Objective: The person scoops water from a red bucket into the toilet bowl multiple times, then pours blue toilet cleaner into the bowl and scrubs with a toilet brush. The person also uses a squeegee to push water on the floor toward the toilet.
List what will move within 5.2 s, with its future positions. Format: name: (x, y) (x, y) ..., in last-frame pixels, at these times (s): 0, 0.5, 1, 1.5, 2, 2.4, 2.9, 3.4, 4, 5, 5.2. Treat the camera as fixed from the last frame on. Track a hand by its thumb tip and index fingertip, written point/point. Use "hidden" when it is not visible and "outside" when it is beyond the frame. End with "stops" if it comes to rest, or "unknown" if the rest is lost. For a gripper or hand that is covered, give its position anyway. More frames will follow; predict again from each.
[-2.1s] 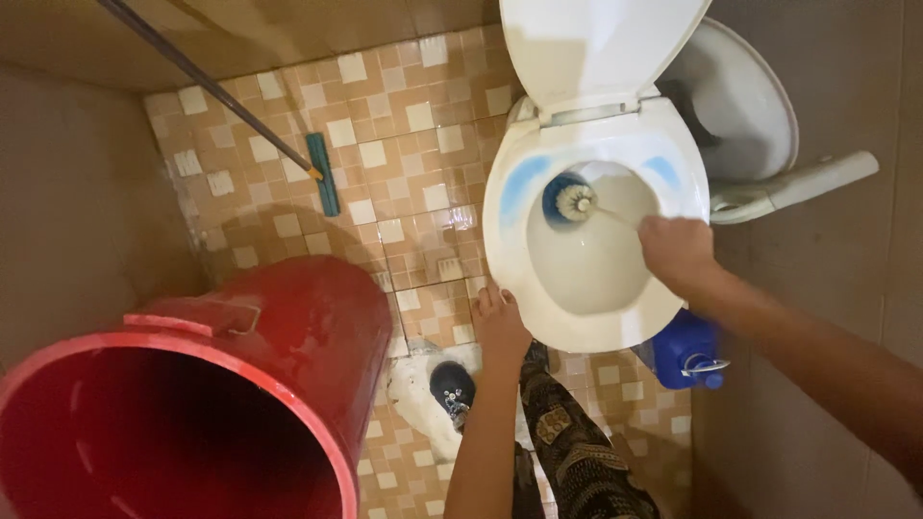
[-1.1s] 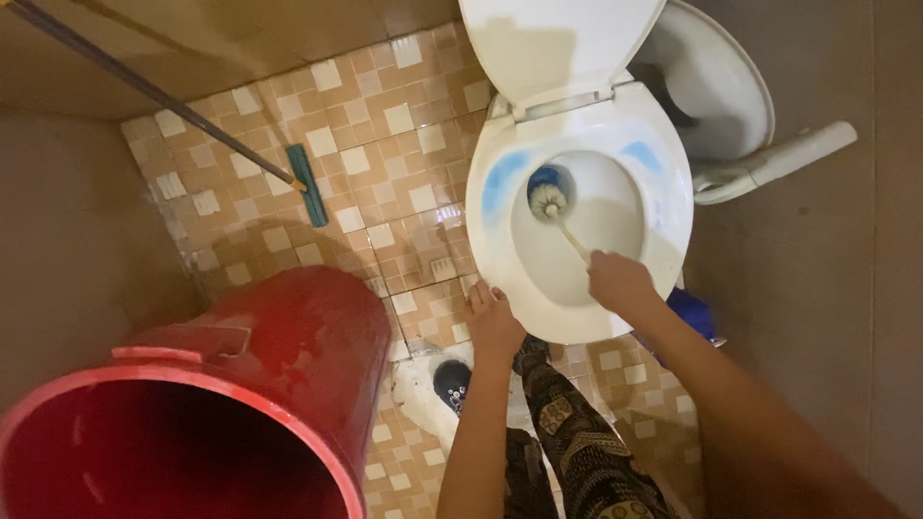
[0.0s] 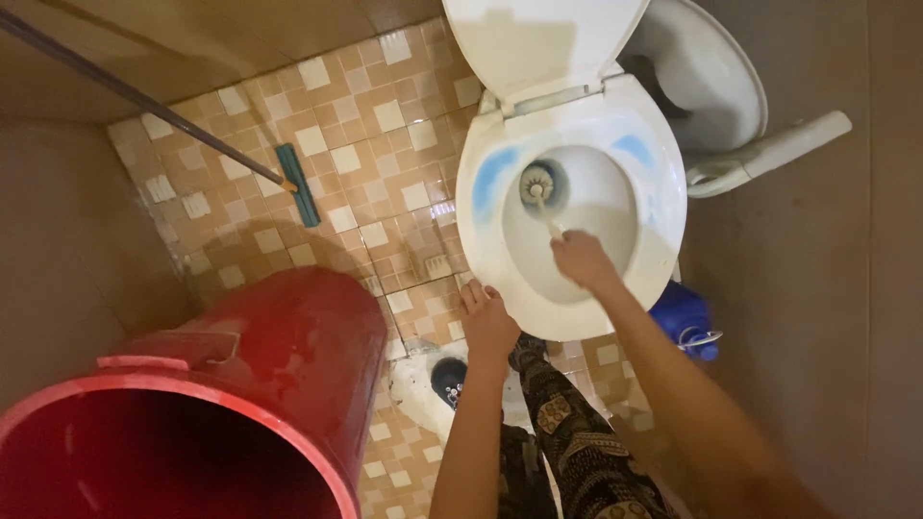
white toilet brush: (547, 215) (558, 223) (585, 219) (594, 242) (583, 200) (565, 186) (563, 238) (598, 236) (603, 264) (559, 352) (554, 342)
left hand: (501, 309)/(486, 290) (500, 312)/(486, 291) (501, 310)/(486, 290) (503, 307)/(489, 290) (502, 310)/(487, 289) (504, 308)/(488, 290) (503, 313)/(487, 290) (504, 310)/(491, 289) (508, 320)/(490, 294) (492, 411)/(510, 407) (486, 409)/(504, 402)
right hand: (558, 244)/(565, 256) (579, 263)/(588, 259) (637, 254)/(638, 249) (639, 285)/(647, 284) (629, 229)/(635, 224) (601, 206)/(609, 205) (589, 274)/(597, 273) (653, 280)/(653, 263) (652, 310)/(661, 311) (527, 410)/(513, 409) (502, 415)/(489, 407)

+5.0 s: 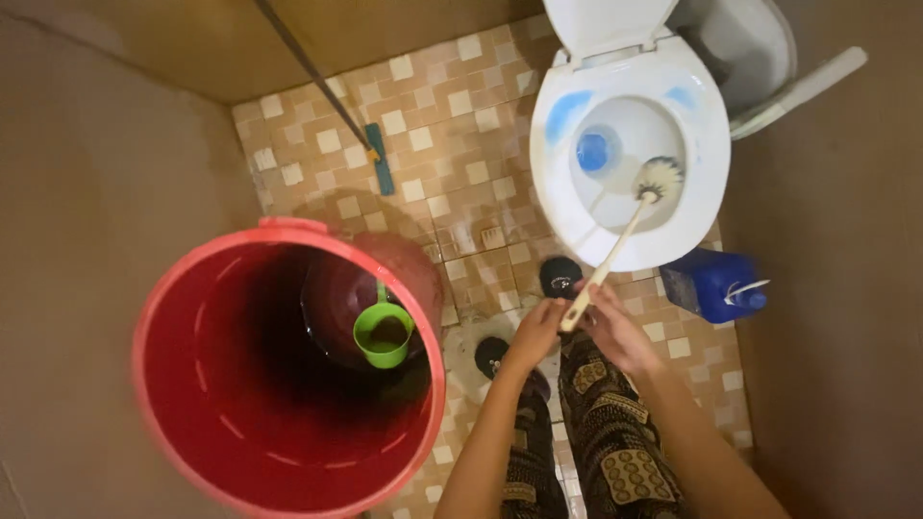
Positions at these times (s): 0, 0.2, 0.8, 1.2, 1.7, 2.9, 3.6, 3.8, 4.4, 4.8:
white toilet brush: (620, 242) (618, 226) (508, 255) (465, 303) (406, 408) (345, 453) (352, 464) (358, 463) (399, 453) (431, 410)
green plastic water dipper: (384, 332) (384, 332) (384, 332) (384, 332) (384, 332) (372, 325) (358, 289) (365, 341) (259, 367) (381, 263)
left hand: (558, 302)/(570, 309) (555, 293)/(567, 297) (504, 319)/(501, 315) (478, 337)/(481, 336) (435, 427)/(443, 421) (379, 471)/(387, 456) (386, 482)/(395, 466) (391, 479)/(400, 464) (418, 482)/(428, 473) (446, 460)/(453, 454)
right hand: (593, 287)/(579, 292) (571, 290)/(557, 291) (470, 240)/(469, 220) (319, 301)/(300, 298) (325, 300)/(315, 294) (389, 333)/(379, 319) (385, 294)/(371, 284) (369, 329)/(381, 322) (279, 360)/(297, 370) (432, 320)/(426, 312)

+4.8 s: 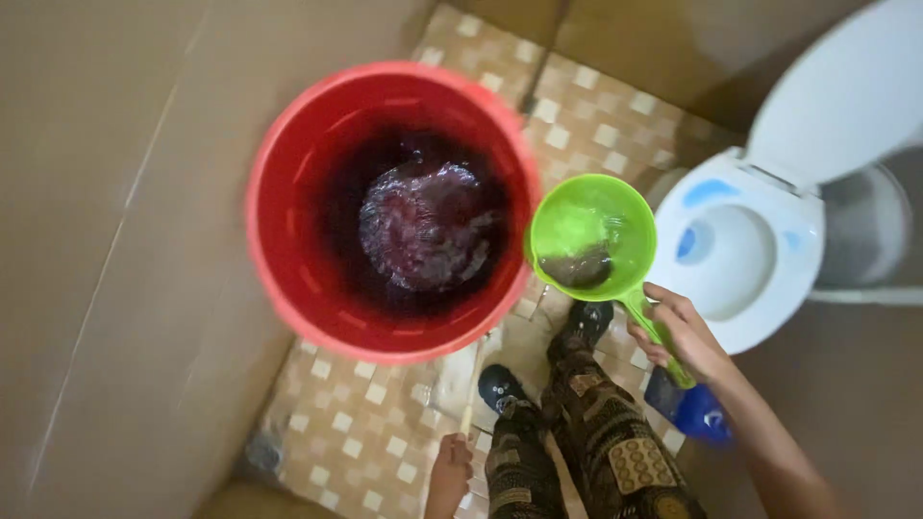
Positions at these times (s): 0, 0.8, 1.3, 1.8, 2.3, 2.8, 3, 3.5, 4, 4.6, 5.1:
white toilet brush: (472, 389) (650, 278) (651, 274) (637, 266) (605, 263) (607, 249) (639, 215) outside outside outside outside
green plastic water dipper: (596, 242) (909, 336) (861, 283) outside (847, 332) (853, 245) (913, 236) outside outside outside outside
left hand: (462, 440)/(466, 440) (629, 337)/(628, 345) (630, 323)/(629, 333) (607, 309)/(602, 325) (571, 300)/(566, 313) (581, 277)/(565, 283) (606, 234)/(587, 236) (832, 93)/(808, 108) outside outside (851, 260)/(821, 278)
right hand: (646, 312)/(626, 303) (804, 384)/(823, 386) (767, 344)/(795, 341) (850, 397)/(846, 393) (755, 395)/(757, 385) (765, 333)/(763, 320) (800, 323)/(799, 311) (893, 351)/(895, 339) outside outside (922, 328)/(911, 318)

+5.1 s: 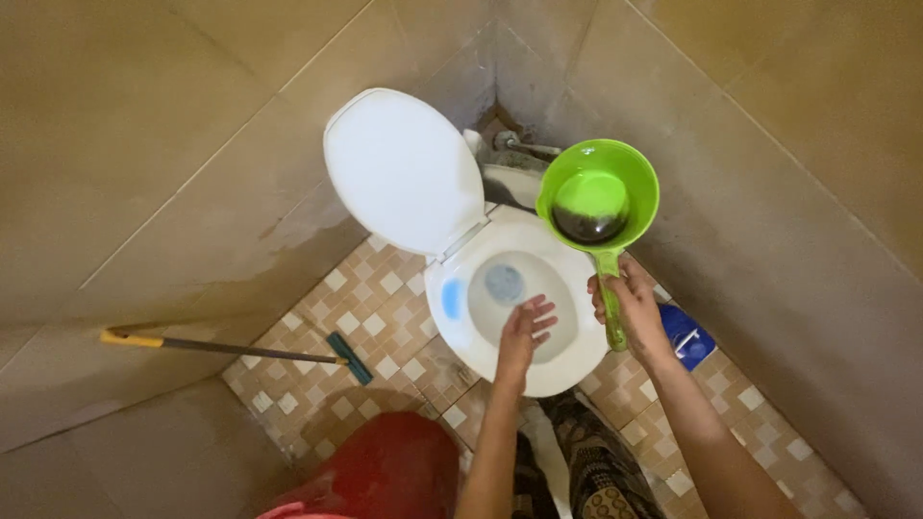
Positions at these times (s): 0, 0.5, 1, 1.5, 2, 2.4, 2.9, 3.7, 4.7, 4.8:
green plastic water dipper: (598, 200) (587, 342) (693, 413) outside outside outside outside (892, 429) outside outside
left hand: (526, 301)/(543, 297) (608, 419)/(597, 400) (682, 489)/(684, 468) outside outside outside outside (845, 508)/(835, 489) (881, 484)/(872, 469) (892, 483)/(883, 468)
right hand: (606, 281)/(602, 263) (644, 419)/(610, 398) (775, 507)/(728, 493) outside outside outside outside outside outside outside

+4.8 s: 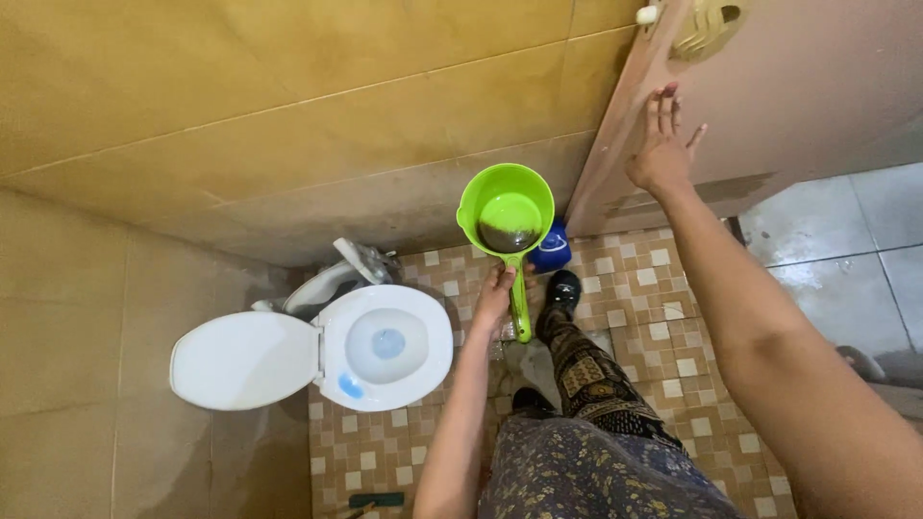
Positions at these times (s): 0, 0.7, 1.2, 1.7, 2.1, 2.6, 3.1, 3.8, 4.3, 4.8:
green plastic water dipper: (506, 215) (511, 254) (464, 298) (371, 422) outside outside outside (379, 488) (395, 490) outside
pink door: (750, 108) (704, 159) stops
left hand: (511, 267)/(518, 260) (523, 306)/(526, 297) (491, 345)/(497, 333) (429, 440)/(424, 422) outside/(357, 501) outside outside outside outside outside
right hand: (636, 159)/(664, 87) (632, 233)/(654, 177) (563, 314)/(553, 294) (439, 478)/(440, 455) outside outside (343, 514)/(340, 514) (398, 469)/(388, 469) (387, 474)/(384, 464) outside

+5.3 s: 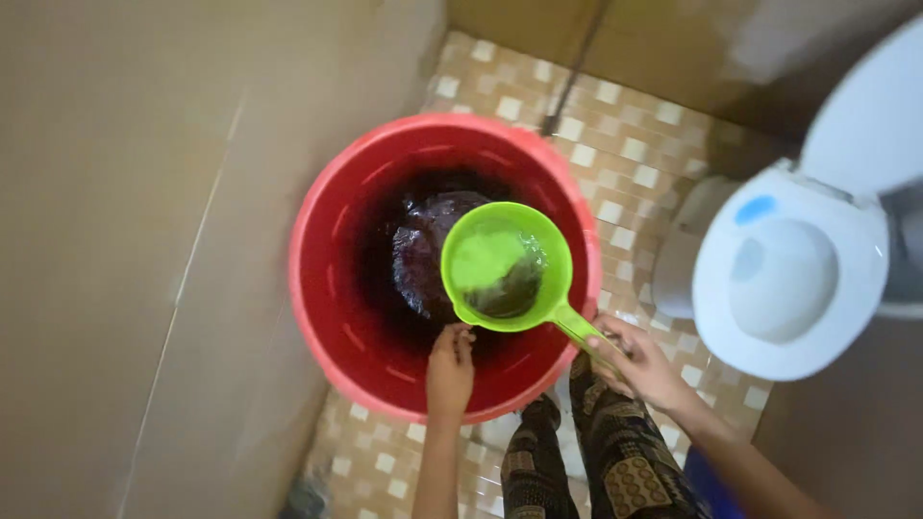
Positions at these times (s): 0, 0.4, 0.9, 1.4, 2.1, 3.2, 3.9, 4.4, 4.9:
green plastic water dipper: (509, 270) (684, 328) (796, 434) (905, 392) outside (476, 269) (447, 291) (424, 277) (677, 306)
left hand: (463, 334)/(466, 327) (584, 343)/(568, 306) (606, 354)/(601, 306) (635, 345)/(635, 302) (718, 363)/(740, 334) (379, 368)/(372, 353) (369, 375)/(362, 381) (394, 367)/(388, 376) (508, 378)/(511, 371)
right hand: (591, 343)/(588, 353) (728, 443)/(713, 440) (827, 504)/(806, 507) (846, 421)/(872, 434) (869, 408)/(911, 413) (513, 291)/(515, 273) (472, 305)/(481, 295) (488, 290)/(498, 304) (785, 440)/(758, 418)

